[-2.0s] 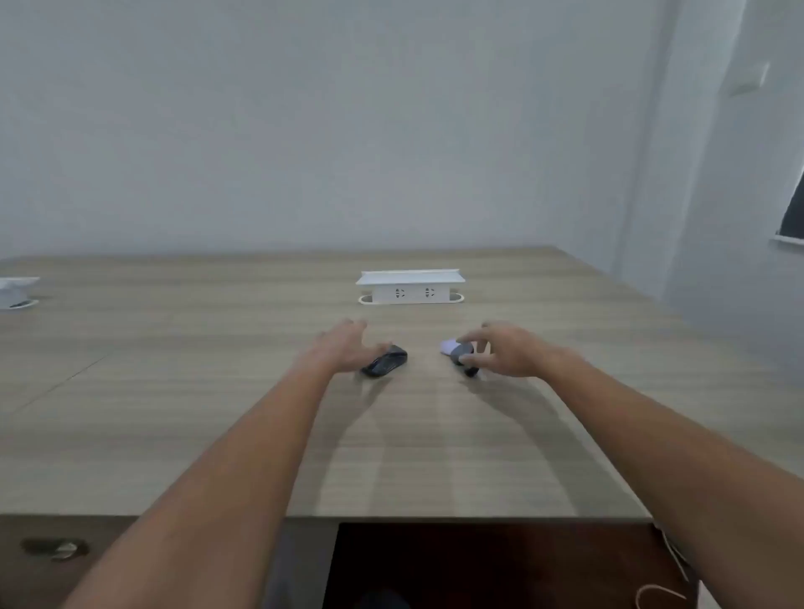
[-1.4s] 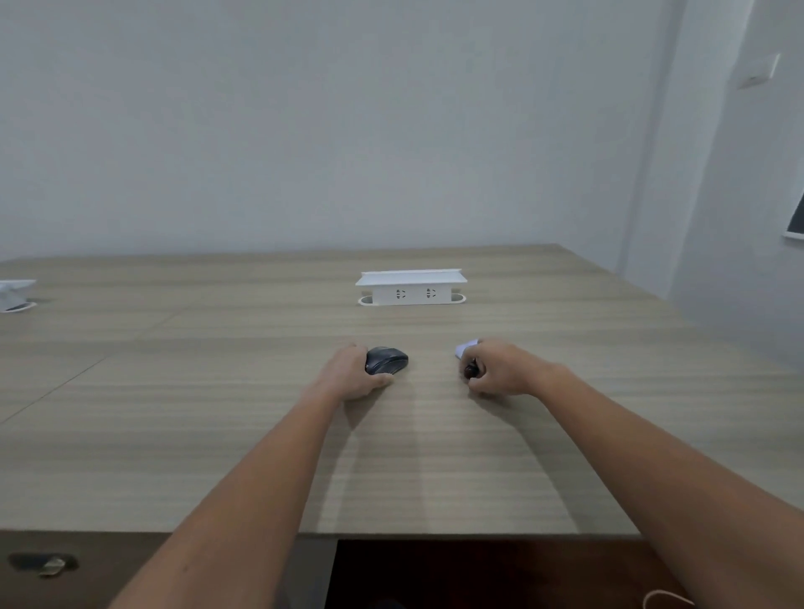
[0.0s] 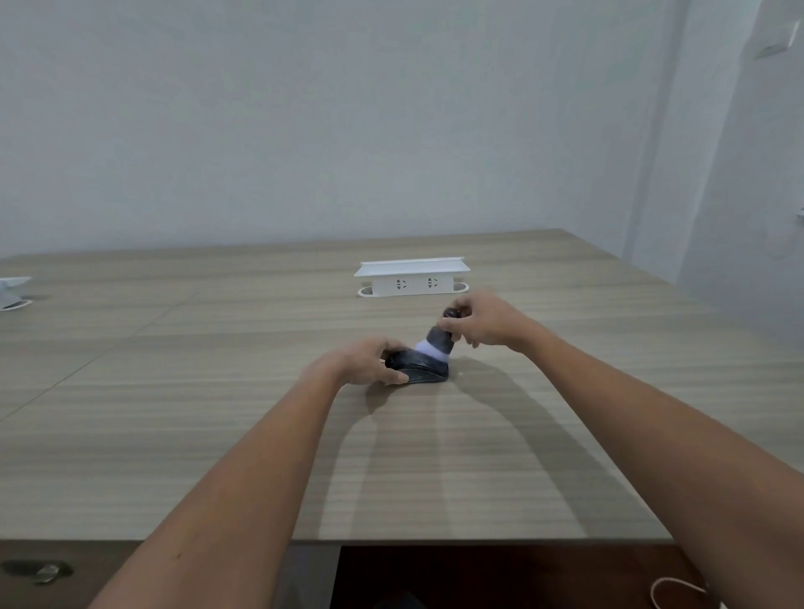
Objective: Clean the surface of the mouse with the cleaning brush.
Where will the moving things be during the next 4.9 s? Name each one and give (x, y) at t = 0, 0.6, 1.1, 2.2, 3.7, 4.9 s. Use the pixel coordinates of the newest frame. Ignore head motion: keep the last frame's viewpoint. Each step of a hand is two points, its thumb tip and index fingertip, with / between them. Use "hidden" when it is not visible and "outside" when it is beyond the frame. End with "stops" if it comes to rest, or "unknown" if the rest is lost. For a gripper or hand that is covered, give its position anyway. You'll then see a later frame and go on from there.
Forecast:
cleaning brush with dark handle and pale bristles: (441, 338) (443, 341) (434, 332) (457, 339) (445, 342) (422, 333)
left hand: (406, 380)/(413, 362) (407, 381)/(412, 365) (407, 381)/(409, 369) (411, 380)/(407, 370) (415, 376)/(398, 371) (422, 377)/(407, 368)
right hand: (448, 324)/(453, 332) (450, 329)/(456, 335) (443, 321)/(447, 330) (462, 334)/(462, 343) (454, 331)/(454, 341) (429, 322)/(434, 332)

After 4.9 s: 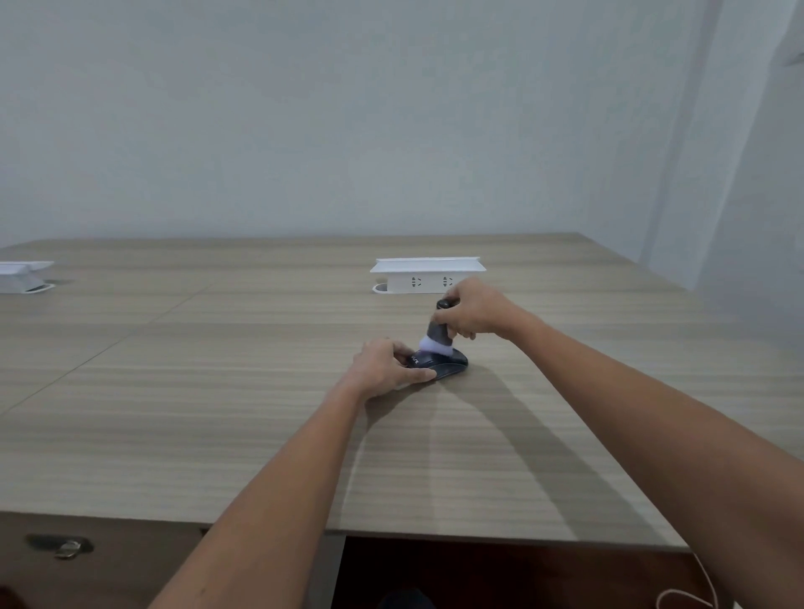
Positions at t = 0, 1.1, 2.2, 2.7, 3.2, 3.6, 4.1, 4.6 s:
cleaning brush with dark handle and pale bristles: (440, 330) (436, 329) (454, 328) (437, 334) (466, 332) (481, 339) (467, 357) (484, 347)
left hand: (438, 373)/(422, 365) (433, 371)/(414, 361) (438, 371)/(417, 362) (439, 371)/(418, 364) (443, 362)/(424, 358) (434, 347)/(440, 345) stops
right hand: (447, 319)/(451, 329) (441, 323)/(453, 331) (453, 321)/(461, 328) (440, 326)/(452, 334) (470, 327)/(477, 339) (484, 331)/(488, 341) (477, 350)/(472, 355) (483, 339)/(482, 347)

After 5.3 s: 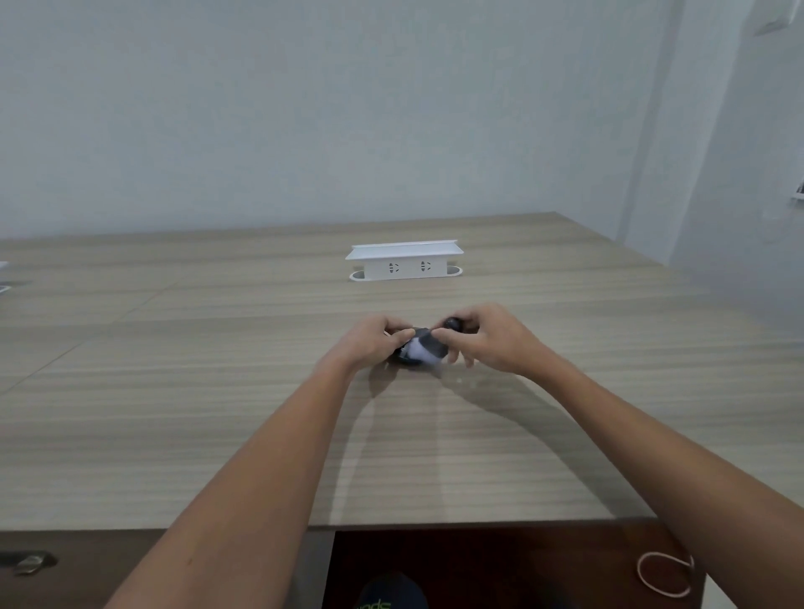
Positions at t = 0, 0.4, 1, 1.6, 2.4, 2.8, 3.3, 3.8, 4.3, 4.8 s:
right hand: (442, 335)/(440, 344) (446, 330)/(442, 338) (448, 335)/(442, 341) (449, 339)/(449, 345) (453, 335)/(444, 344) (431, 342)/(428, 343) (427, 342)/(423, 342) (430, 327)/(430, 332) (432, 329)/(432, 336) (439, 327)/(439, 337)

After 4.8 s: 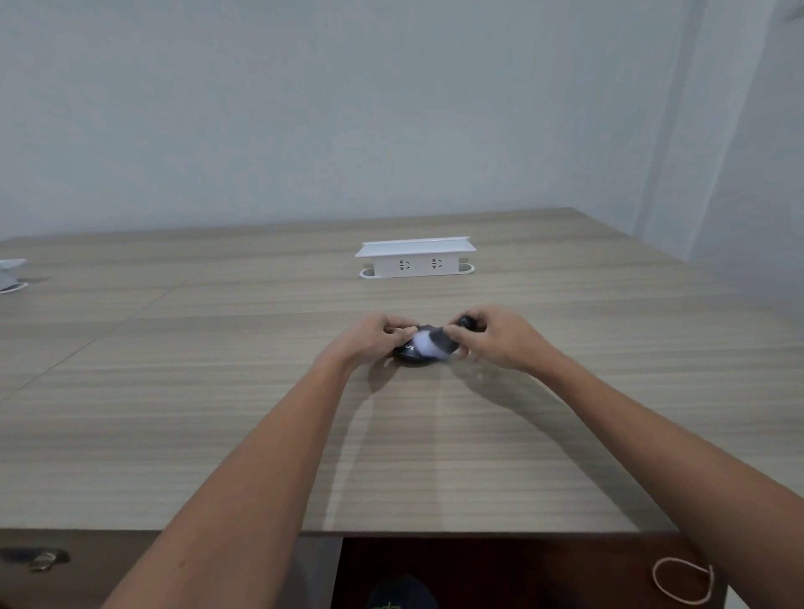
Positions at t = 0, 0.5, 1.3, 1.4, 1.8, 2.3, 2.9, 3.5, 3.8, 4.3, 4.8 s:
black computer mouse: (411, 350) (407, 349) (408, 348) (416, 347) (426, 352) (426, 352) (429, 352) (426, 353) (426, 354) (413, 355) (414, 357)
cleaning brush with dark handle and pale bristles: (443, 339) (434, 344) (442, 343) (458, 332) (456, 325) (476, 333) (470, 336) (469, 333) (469, 332) (453, 342) (455, 344)
left hand: (413, 331)/(423, 330) (411, 331)/(422, 329) (410, 329)/(420, 327) (410, 328)/(420, 326) (405, 339)/(409, 337) (415, 366)/(431, 333) (417, 360)/(432, 333) (414, 350)/(427, 333) (413, 351)/(422, 337) (414, 344)/(425, 333) (418, 343)/(430, 334)
right hand: (451, 327)/(451, 337) (445, 334)/(441, 338) (450, 333)/(446, 341) (461, 324)/(457, 331) (464, 319)/(458, 327) (478, 326)/(481, 335) (472, 328)/(469, 333) (473, 325)/(470, 332) (471, 324)/(469, 331) (463, 334)/(457, 340) (461, 337)/(455, 341)

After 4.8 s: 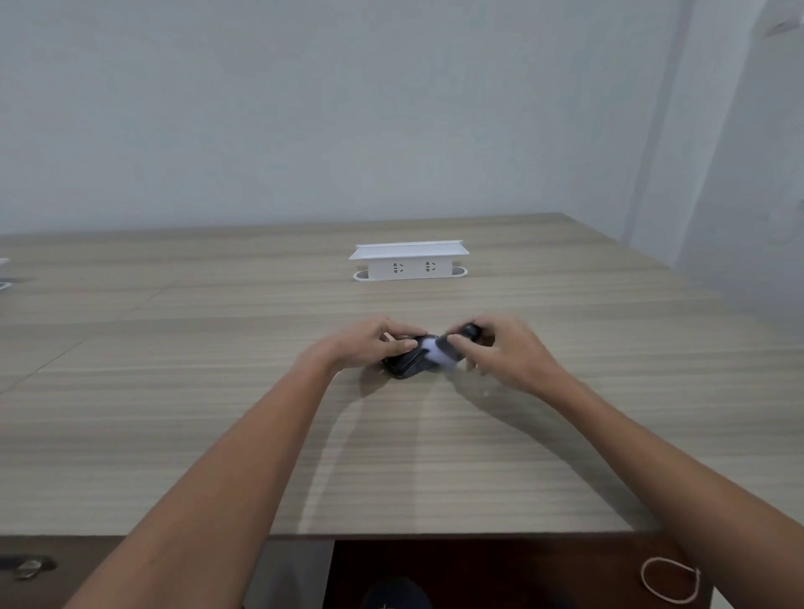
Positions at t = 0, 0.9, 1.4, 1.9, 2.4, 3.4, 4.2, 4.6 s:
cleaning brush with dark handle and pale bristles: (450, 347) (434, 357) (454, 338) (428, 354) (460, 336) (458, 338) (454, 357) (455, 354)
right hand: (455, 340)/(449, 343) (442, 352)/(437, 353) (450, 335)/(453, 334) (430, 348)/(428, 352) (457, 330)/(454, 334) (458, 331)/(454, 337) (457, 351)/(451, 353) (458, 350)/(454, 350)

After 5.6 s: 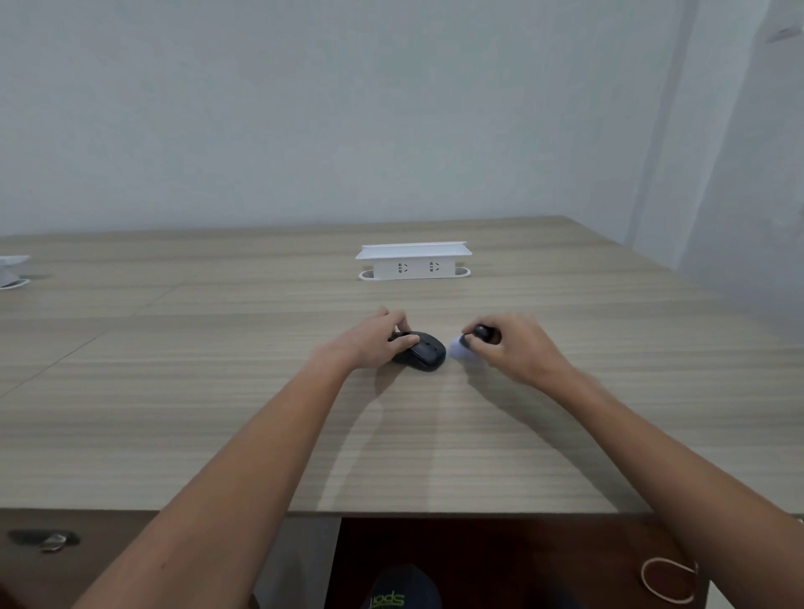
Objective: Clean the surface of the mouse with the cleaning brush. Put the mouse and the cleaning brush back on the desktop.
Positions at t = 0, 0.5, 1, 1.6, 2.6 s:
cleaning brush with dark handle and pale bristles: (470, 340) (452, 339) (463, 341) (451, 345) (486, 351)
right hand: (471, 338)/(465, 339) (457, 333)/(449, 336) (460, 334)/(454, 337) (452, 341)/(446, 338) (486, 360)/(480, 347)

